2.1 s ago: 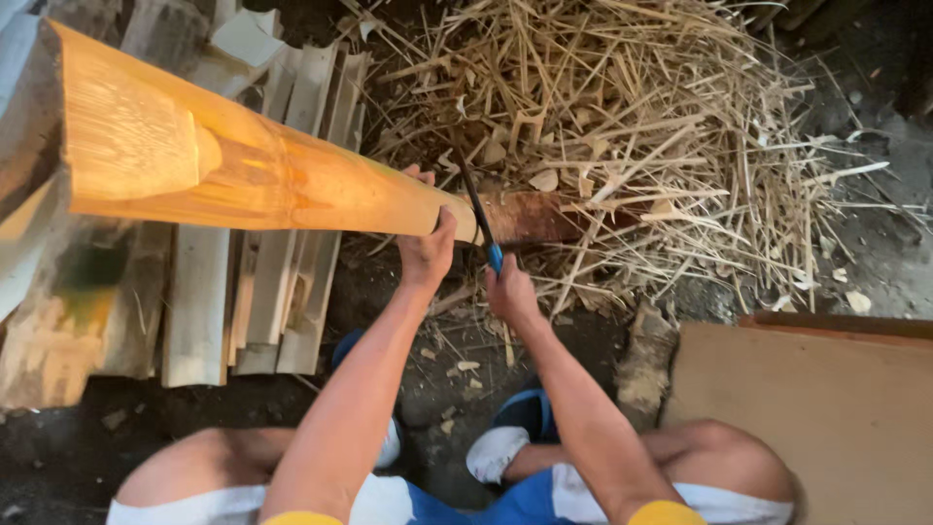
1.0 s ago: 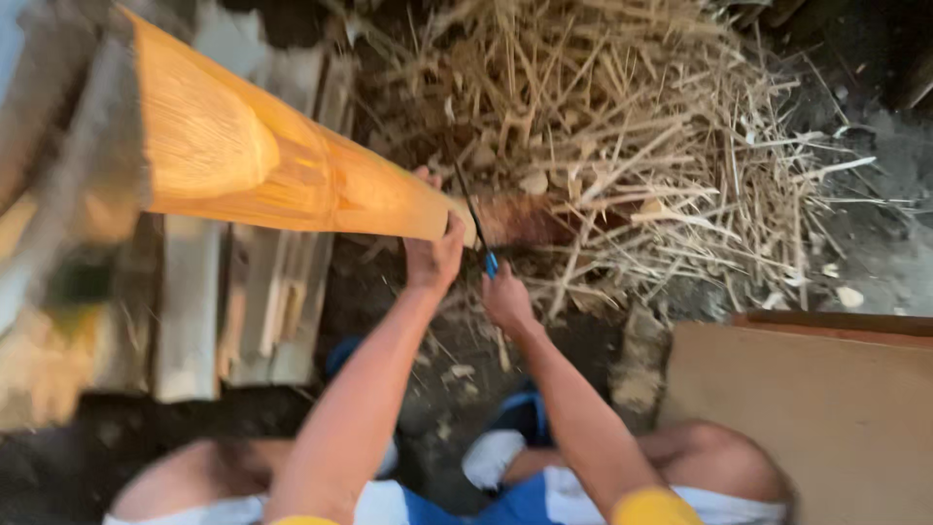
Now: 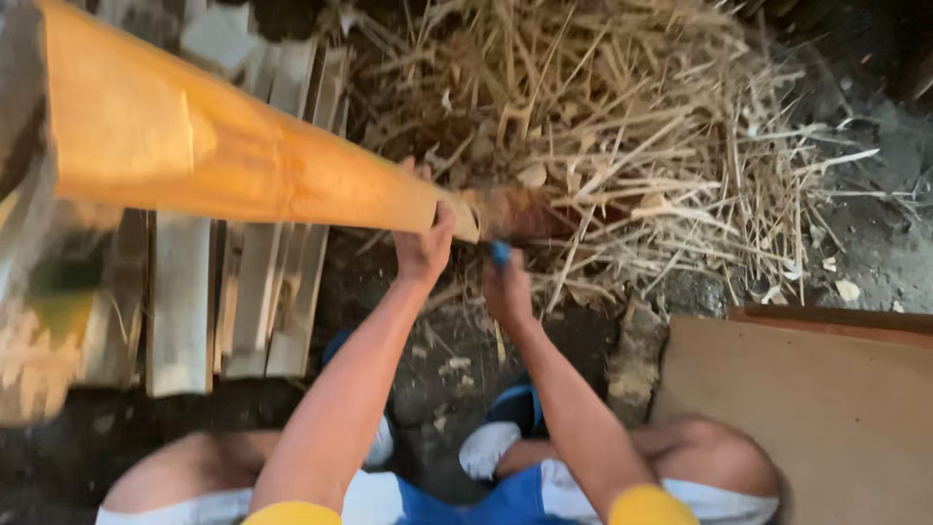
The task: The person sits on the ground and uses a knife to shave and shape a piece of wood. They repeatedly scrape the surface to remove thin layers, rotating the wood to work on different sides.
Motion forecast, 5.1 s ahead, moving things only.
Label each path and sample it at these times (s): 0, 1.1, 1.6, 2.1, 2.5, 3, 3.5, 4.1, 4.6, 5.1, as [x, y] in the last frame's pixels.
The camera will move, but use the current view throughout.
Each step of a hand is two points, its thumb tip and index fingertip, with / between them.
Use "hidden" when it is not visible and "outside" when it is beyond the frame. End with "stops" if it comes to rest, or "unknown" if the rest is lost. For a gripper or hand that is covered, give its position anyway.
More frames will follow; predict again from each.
blue-handled machete knife: [493, 222] [441, 243] [406, 257] [389, 264] [367, 247] [327, 244] [422, 203] [509, 201] [486, 242] [487, 190]
yellow split bamboo piece: [277, 165] [271, 188] hidden hidden hidden hidden hidden hidden hidden hidden
split bamboo piece with green patch: [58, 270] [58, 270] [58, 270] [58, 270] [58, 270] [46, 233] [223, 209] [458, 214] [502, 251] [511, 218]
left hand: [443, 208]/[413, 168] [406, 310]/[386, 292] [149, 263]/[114, 257] [312, 272]/[299, 260] [297, 262]/[276, 239] [133, 259]/[41, 219] [366, 239]/[278, 191] [485, 145]/[413, 79] [498, 150]/[405, 71] [499, 155]/[415, 85]
right hand: [487, 263]/[502, 254] [464, 303]/[473, 308] [440, 317]/[452, 320] [432, 324]/[445, 324] [413, 318]/[428, 322] [381, 322]/[395, 327] [447, 304]/[458, 310] [516, 314]/[526, 293] [493, 300]/[513, 290] [497, 296]/[513, 282]

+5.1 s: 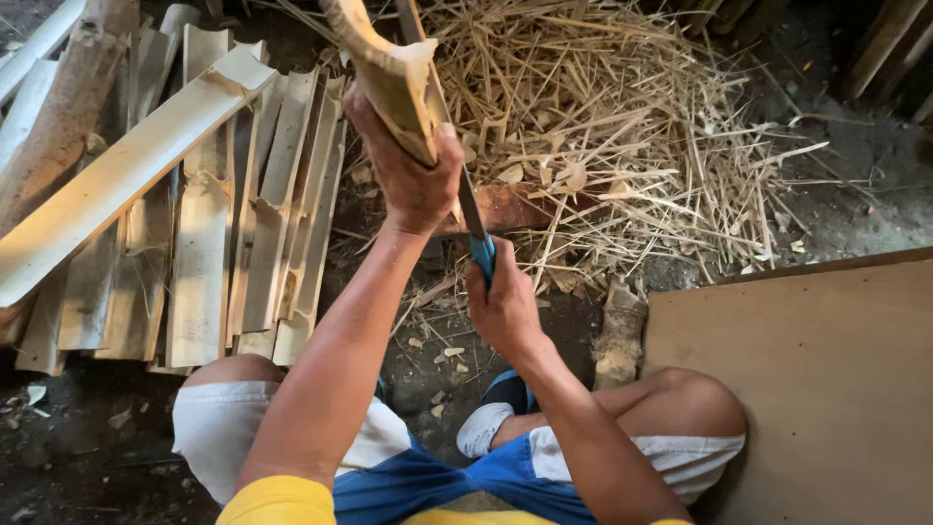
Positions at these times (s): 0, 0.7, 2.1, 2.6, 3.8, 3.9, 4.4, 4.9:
blue-handled machete knife: [461, 182] [473, 225] [405, 139] [452, 219] [474, 252] [473, 254] [474, 224] [444, 147]
split bamboo piece with green patch: [401, 99] [387, 97] [358, 165] [326, 161] [386, 91] [410, 83] [383, 72] [388, 60]
left hand: [448, 128]/[378, 76] [446, 123]/[370, 68] [408, 190]/[375, 128] [377, 155]/[326, 97] [438, 139]/[395, 98] [454, 141]/[410, 96] [414, 106]/[374, 71] [406, 100]/[390, 56]
right hand: [476, 274]/[490, 263] [473, 250]/[488, 248] [445, 261]/[458, 238] [464, 260]/[477, 252] [481, 293]/[496, 283] [475, 288]/[490, 285] [478, 273]/[489, 282] [453, 251]/[467, 247]

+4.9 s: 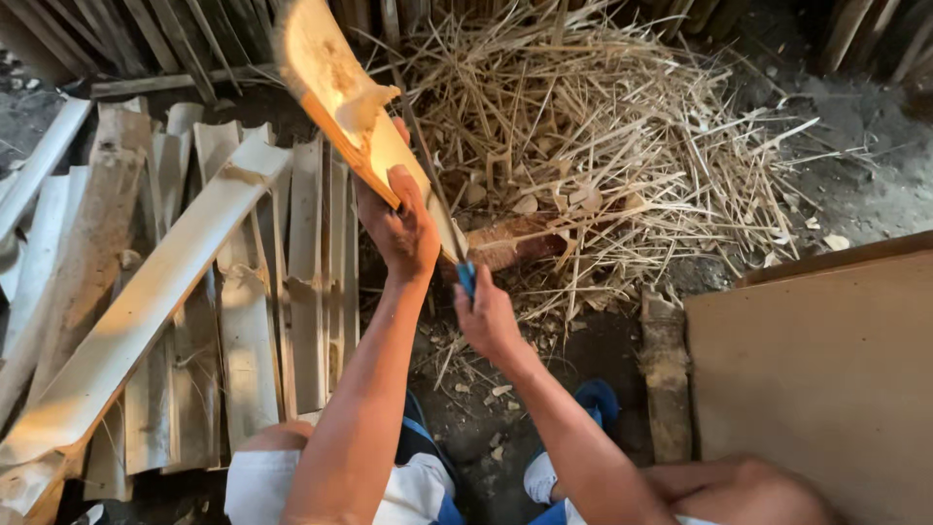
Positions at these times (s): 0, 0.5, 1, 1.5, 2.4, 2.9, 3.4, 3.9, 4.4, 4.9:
blue-handled machete knife: [434, 187] [459, 220] [461, 203] [462, 205] [468, 269] [473, 233] [419, 207] [478, 250] [472, 261] [484, 260]
split bamboo piece with green patch: [376, 143] [374, 149] [373, 145] [364, 134] [339, 165] [346, 174] [291, 192] [274, 219] [296, 211] [310, 213]
left hand: [398, 172]/[374, 128] [385, 162]/[397, 127] [387, 162]/[418, 140] [380, 163]/[406, 134] [359, 179]/[363, 143] [429, 195]/[312, 160] [387, 194]/[261, 194] [368, 227]/[242, 219] [388, 219]/[266, 213] [380, 214]/[265, 209]
right hand: [461, 289]/[473, 280] [486, 303]/[497, 293] [479, 285]/[492, 279] [485, 287]/[501, 266] [472, 316]/[490, 300] [482, 306]/[494, 312] [449, 304]/[463, 292] [500, 311]/[511, 310] [487, 311]/[500, 305] [503, 312]/[521, 292]

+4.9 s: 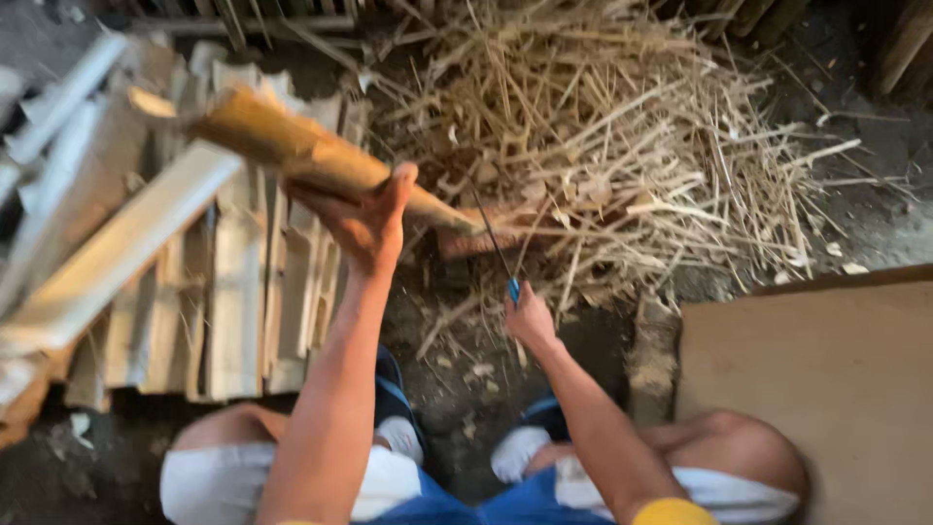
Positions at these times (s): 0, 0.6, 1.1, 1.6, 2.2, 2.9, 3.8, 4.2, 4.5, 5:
blue-handled machete knife: [494, 242] [571, 263] [480, 165] [460, 199] [472, 206] [513, 139] [473, 225] [491, 266] [476, 254] [478, 259]
split bamboo piece with green patch: [328, 160] [300, 185] [266, 181] [272, 181] [270, 223] [270, 201] [259, 190] [349, 167] [373, 141] [497, 143]
left hand: [396, 170]/[285, 152] [413, 202]/[383, 161] [427, 222]/[403, 189] [434, 226]/[408, 194] [433, 231]/[406, 201] [438, 224]/[417, 195] [424, 216]/[403, 185] [351, 162]/[343, 149] [368, 172]/[354, 120] [459, 179]/[439, 164]
right hand: [506, 296]/[527, 279] [552, 293]/[571, 285] [497, 252]/[504, 244] [477, 256]/[492, 256] [485, 260]/[499, 257] [488, 245]/[498, 231] [485, 288]/[497, 291] [493, 308]/[501, 309] [487, 313]/[491, 315] [482, 307]/[494, 310]

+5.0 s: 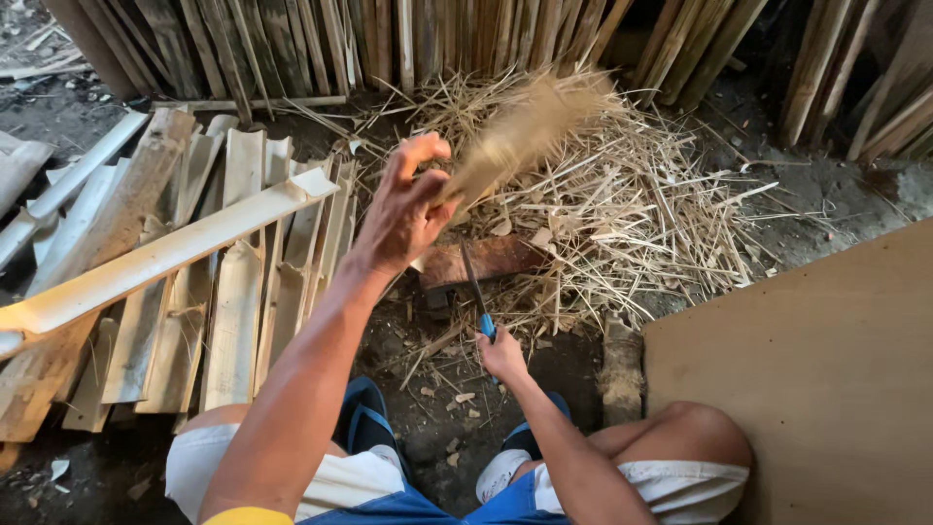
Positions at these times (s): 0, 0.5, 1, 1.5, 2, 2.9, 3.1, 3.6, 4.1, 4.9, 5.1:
blue-handled machete knife: [475, 289] [483, 286] [412, 239] [457, 269] [464, 277] [430, 240] [388, 217] [456, 273] [460, 287] [486, 305] [464, 251]
split bamboo piece with green patch: [488, 160] [383, 184] [356, 199] [347, 203] [353, 201] [358, 214] [341, 217] [334, 218] [329, 213] [325, 177] [348, 178]
left hand: [459, 190]/[443, 176] [398, 203]/[368, 164] [396, 204]/[335, 162] [382, 213]/[333, 173] [394, 202]/[340, 165] [386, 225]/[351, 177] [373, 223]/[331, 175] [363, 219]/[320, 178] [365, 214]/[318, 171] [328, 176]/[313, 148] [350, 165]/[358, 143]
right hand: [480, 333]/[491, 337] [487, 335]/[501, 329] [448, 323]/[459, 297] [471, 322]/[485, 309] [475, 312]/[489, 305] [436, 289]/[449, 275] [432, 307]/[443, 288] [462, 311]/[473, 314] [466, 319]/[477, 307] [492, 336]/[505, 323] [487, 313]/[494, 317]

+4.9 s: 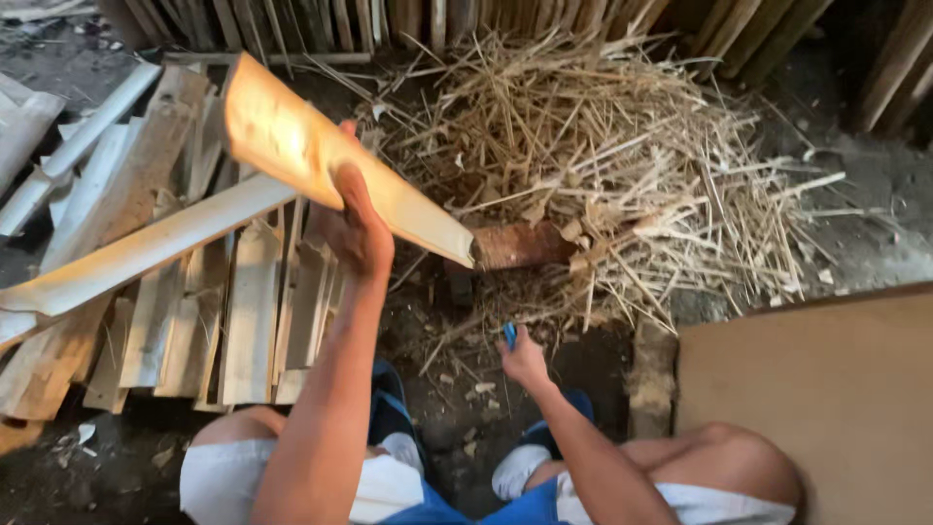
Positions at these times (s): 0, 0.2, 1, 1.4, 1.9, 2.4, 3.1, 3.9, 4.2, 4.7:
blue-handled machete knife: [499, 303] [482, 249] [503, 277] [479, 241] [456, 238] [454, 227] [504, 277] [502, 272] [547, 159] [535, 159]
split bamboo piece with green patch: [343, 172] [369, 175] [370, 192] [398, 167] [357, 170] [386, 173] [360, 170] [328, 199] [323, 207] [327, 195]
left hand: [347, 172]/[331, 139] [372, 163]/[381, 136] [376, 190]/[398, 169] [459, 192]/[383, 149] [423, 193]/[317, 171] [445, 198]/[372, 137] [422, 203]/[324, 188] [451, 244]/[434, 212] [453, 249]/[435, 216] [463, 247]/[447, 219]
right hand: [503, 335]/[517, 323] [502, 316]/[509, 318] [509, 319]/[517, 322] [496, 312]/[489, 329] [479, 311]/[475, 313] [495, 333]/[489, 343] [513, 320]/[515, 332] [511, 330]/[519, 325] [531, 255]/[544, 241] [528, 255]/[533, 251]

